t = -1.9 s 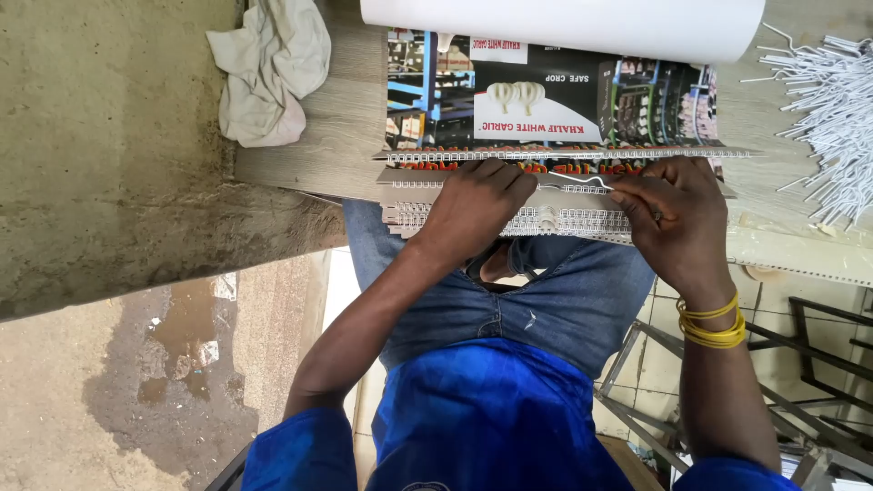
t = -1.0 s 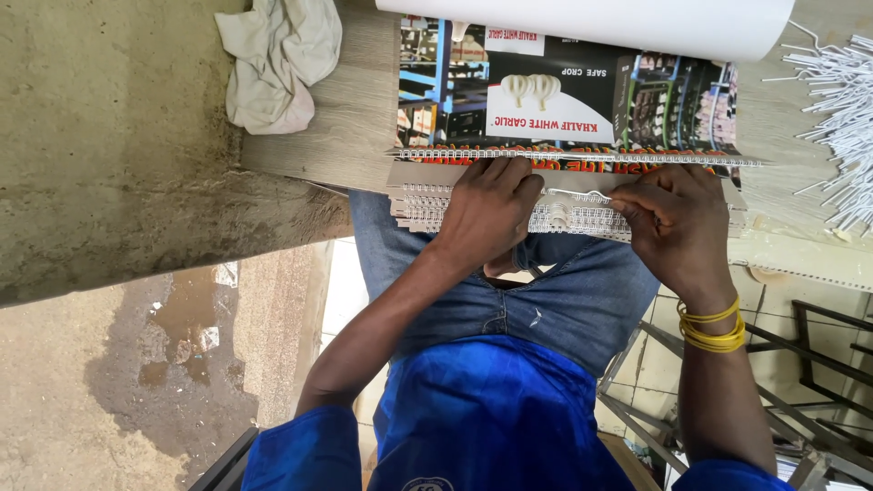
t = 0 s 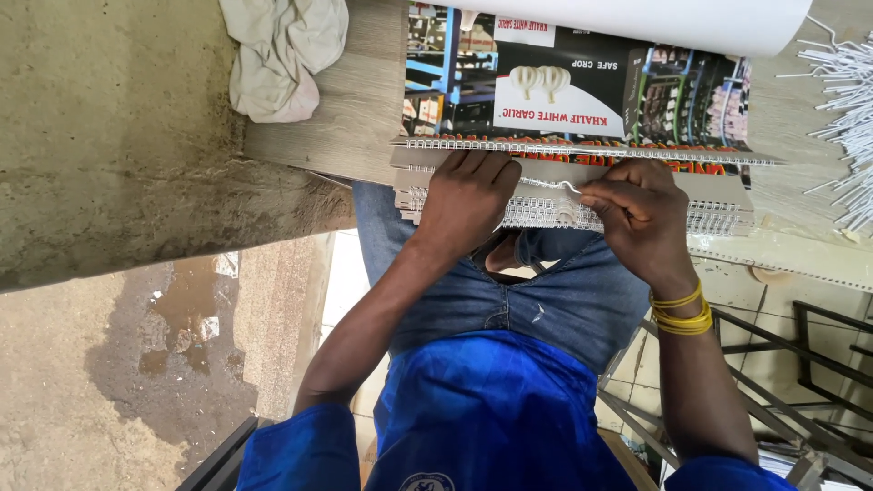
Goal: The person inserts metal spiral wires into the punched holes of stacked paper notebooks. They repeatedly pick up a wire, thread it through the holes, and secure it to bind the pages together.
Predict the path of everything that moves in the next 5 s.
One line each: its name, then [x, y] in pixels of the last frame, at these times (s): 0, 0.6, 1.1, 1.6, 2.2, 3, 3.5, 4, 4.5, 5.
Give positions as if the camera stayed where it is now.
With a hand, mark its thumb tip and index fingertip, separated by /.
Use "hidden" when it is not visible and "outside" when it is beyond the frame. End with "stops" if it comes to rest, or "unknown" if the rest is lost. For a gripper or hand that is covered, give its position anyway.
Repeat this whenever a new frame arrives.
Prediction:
white wire hanger: [563, 184] [556, 176] [552, 172] [585, 185] [593, 183] [585, 186] [594, 181] [586, 150] [615, 108] [612, 109]
left hand: [497, 172]/[508, 177] [501, 167]/[516, 167] [507, 162]/[523, 165] [573, 178]/[574, 181] [559, 180]/[574, 181] [562, 179]/[577, 185] [602, 175]/[583, 182] [557, 203]/[554, 172] [562, 203]/[580, 131] [563, 208]/[576, 135]
right hand: [585, 193]/[581, 191] [576, 189]/[584, 176] [570, 178]/[573, 175] [583, 183]/[590, 177] [591, 179]/[593, 175] [601, 173]/[593, 186] [606, 173]/[599, 177] [629, 147]/[648, 141] [850, 192]/[841, 215] outside

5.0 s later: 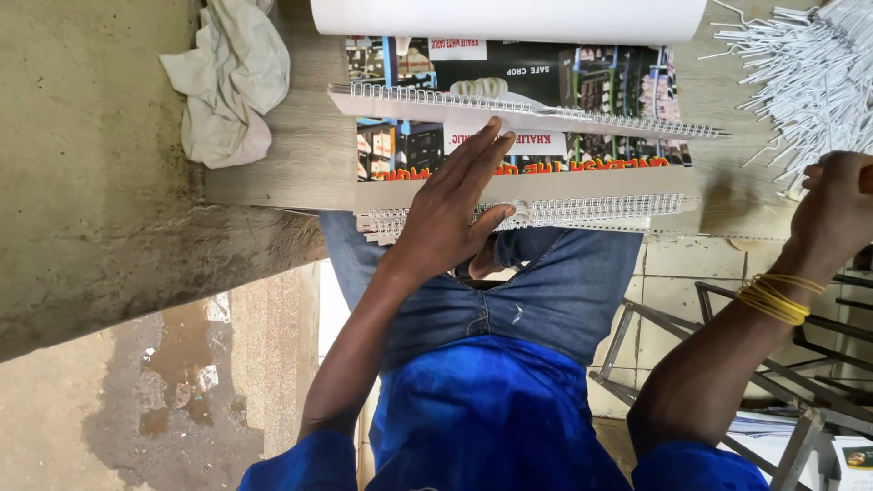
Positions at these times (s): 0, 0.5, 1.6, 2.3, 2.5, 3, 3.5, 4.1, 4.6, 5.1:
white wire hanger: [540, 109] [546, 102] [525, 159] [543, 101] [537, 94] [513, 153] stops
white wire hanger: hidden [655, 130] [600, 103] [560, 203] [540, 183] [553, 173] [556, 177] [556, 191] [512, 196] [492, 187]
left hand: [511, 207]/[508, 138] [528, 210]/[520, 140] [514, 245]/[513, 184] [550, 214]/[538, 194] [531, 184]/[508, 186] [490, 201]/[486, 202] [471, 194]/[481, 200] [497, 196]/[485, 193] [446, 184]/[453, 187] [446, 188]/[458, 190]
right hand: [852, 156]/[817, 169] [693, 156]/[681, 172] [644, 94]/[650, 103] [605, 204]/[601, 203] [584, 195]/[577, 187] [580, 176]/[577, 177] [583, 180]/[584, 184] [580, 192]/[581, 201] [531, 202]/[530, 204] [511, 193]/[511, 186]

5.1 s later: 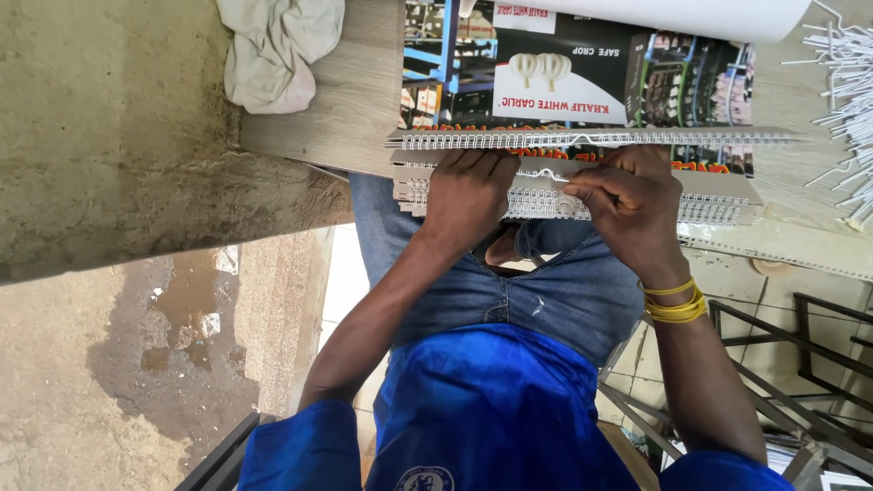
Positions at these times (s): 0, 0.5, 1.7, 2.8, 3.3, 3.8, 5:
white wire hanger: [546, 173] [589, 179] [589, 179] [588, 181] [618, 182] [595, 163] hidden
stack of spiral-bound calendars: [576, 101] [578, 102] [578, 99] [577, 101] [579, 102] [578, 102] [565, 120]
left hand: [495, 169]/[507, 172] [576, 171]/[580, 172] [562, 165]/[567, 178] [573, 172]/[571, 177] [619, 201]/[605, 194] [555, 186]/[554, 165] [573, 199]/[573, 163]
right hand: [567, 182]/[569, 175] [590, 175]/[593, 173] [598, 175]/[589, 176] [599, 175]/[601, 180] [603, 176]/[611, 173] [842, 139]/[853, 138] [832, 178]/[868, 197]

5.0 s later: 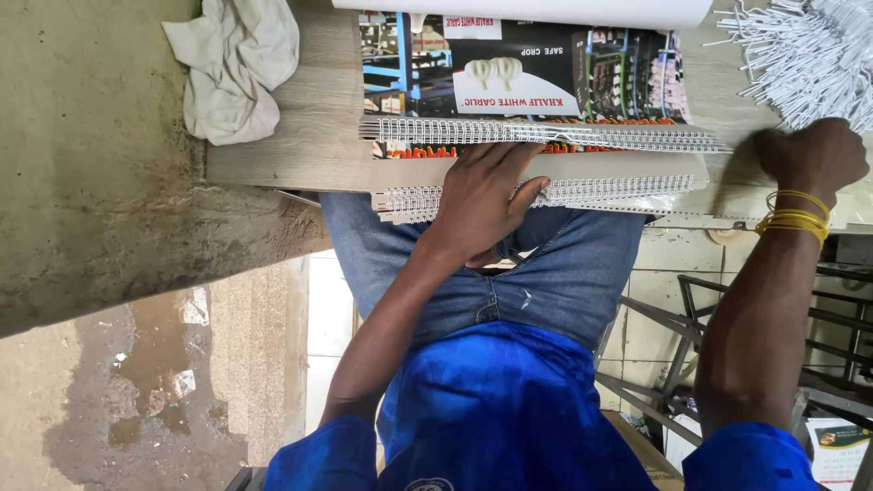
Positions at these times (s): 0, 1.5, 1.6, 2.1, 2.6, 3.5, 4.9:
white wire hanger: hidden hidden [669, 155] [582, 155] [583, 147] [568, 169] [549, 164]
stack of spiral-bound calendars: [525, 106] [540, 96] [542, 98] [538, 100] [532, 99] [536, 94] [537, 88]
left hand: [544, 180]/[539, 147] [530, 152]/[548, 104] [525, 172]/[552, 113] [505, 177]/[532, 144] [501, 149]/[508, 151] [519, 173]/[504, 171] [542, 160]/[535, 156]

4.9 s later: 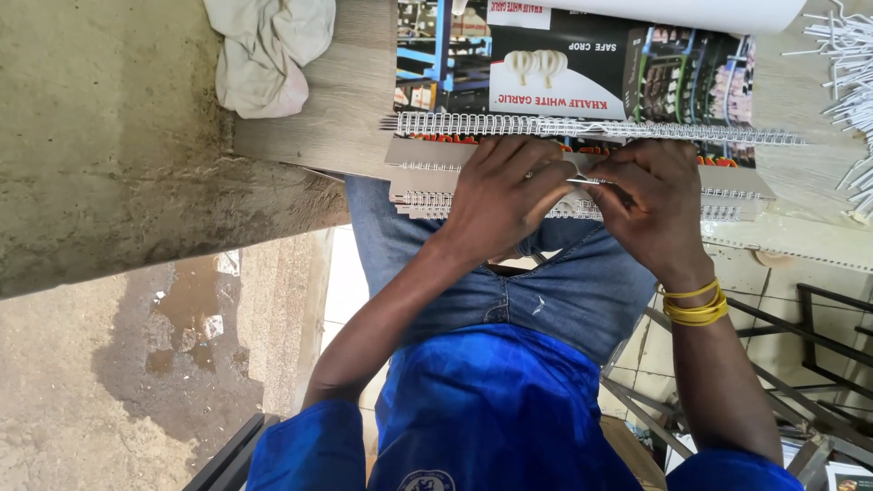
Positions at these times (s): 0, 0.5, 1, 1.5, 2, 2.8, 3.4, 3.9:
white wire hanger: [578, 179] [588, 176] [588, 175] hidden hidden [583, 183] [599, 181] [580, 155]
left hand: [570, 178]/[562, 172] [552, 169]/[575, 167] [557, 173]/[579, 169] [561, 176]/[581, 168] [560, 170]/[573, 175] [553, 178]/[570, 179] [585, 172]/[582, 176] [565, 194]/[566, 170]
right hand: [581, 182]/[588, 175] [598, 169]/[591, 173] [590, 174]/[589, 168] [589, 172]/[589, 167] [594, 169]/[590, 169] [599, 170]/[596, 184] [602, 175]/[610, 170] [814, 105]/[769, 113]

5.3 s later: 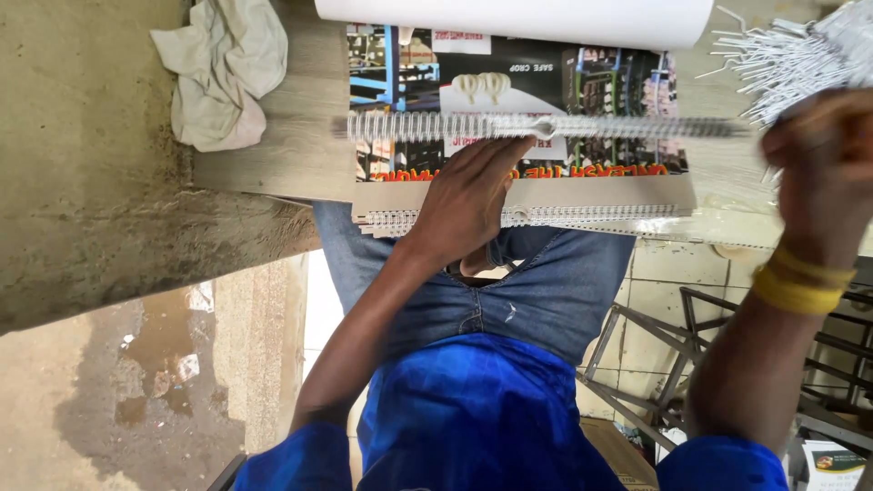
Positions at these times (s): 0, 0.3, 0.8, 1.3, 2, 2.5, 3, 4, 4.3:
white wire hanger: hidden [571, 183] [562, 194] [560, 183] [535, 202] [532, 200] [504, 191] [538, 193] [539, 197]
left hand: [504, 183]/[531, 144] [500, 213]/[521, 178] [484, 196]/[510, 171] [498, 196]/[502, 185] [500, 189]/[497, 197] [456, 190]/[468, 188] [456, 192]/[472, 189] [520, 186]/[523, 186] [516, 189]/[524, 189]
right hand: [803, 108]/[777, 132] [600, 200]/[563, 176] [619, 186]/[582, 160] [577, 192]/[582, 185] [552, 204]/[548, 206] [549, 206]/[546, 203] [517, 198]/[518, 193] [536, 191]/[545, 187] [539, 193]/[542, 190]

